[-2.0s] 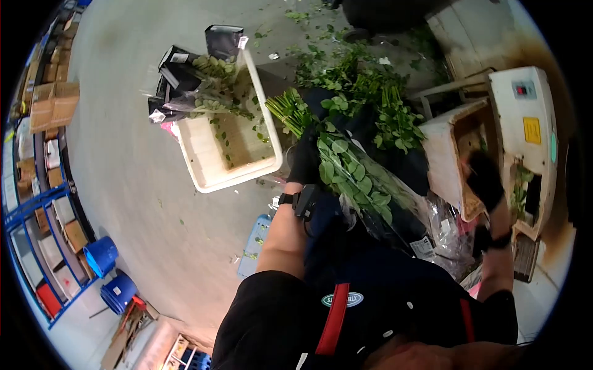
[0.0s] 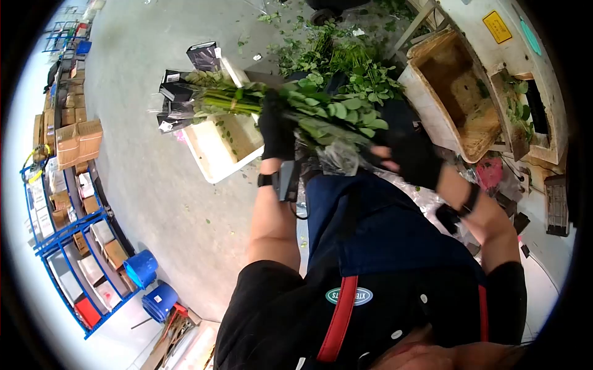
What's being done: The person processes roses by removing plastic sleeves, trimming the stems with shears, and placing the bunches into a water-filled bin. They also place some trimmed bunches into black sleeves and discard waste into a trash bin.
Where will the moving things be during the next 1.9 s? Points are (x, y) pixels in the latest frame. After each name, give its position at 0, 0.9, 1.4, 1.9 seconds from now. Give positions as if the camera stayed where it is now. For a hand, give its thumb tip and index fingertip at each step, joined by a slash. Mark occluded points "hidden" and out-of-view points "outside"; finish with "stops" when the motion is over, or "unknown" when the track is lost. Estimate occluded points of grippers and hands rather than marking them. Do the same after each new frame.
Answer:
leafy rose bunch with banded stems: (301, 113) (274, 119) (284, 102) (280, 86)
clear plastic flower sleeve: (350, 153) (380, 159) (409, 175) (433, 190)
left hand: (279, 100)/(276, 93) (254, 116)/(245, 108) (259, 99)/(251, 83) (250, 66)/(255, 51)
right hand: (393, 169)/(378, 157) (421, 200)/(426, 193) (356, 146)/(365, 142) (440, 210)/(441, 207)

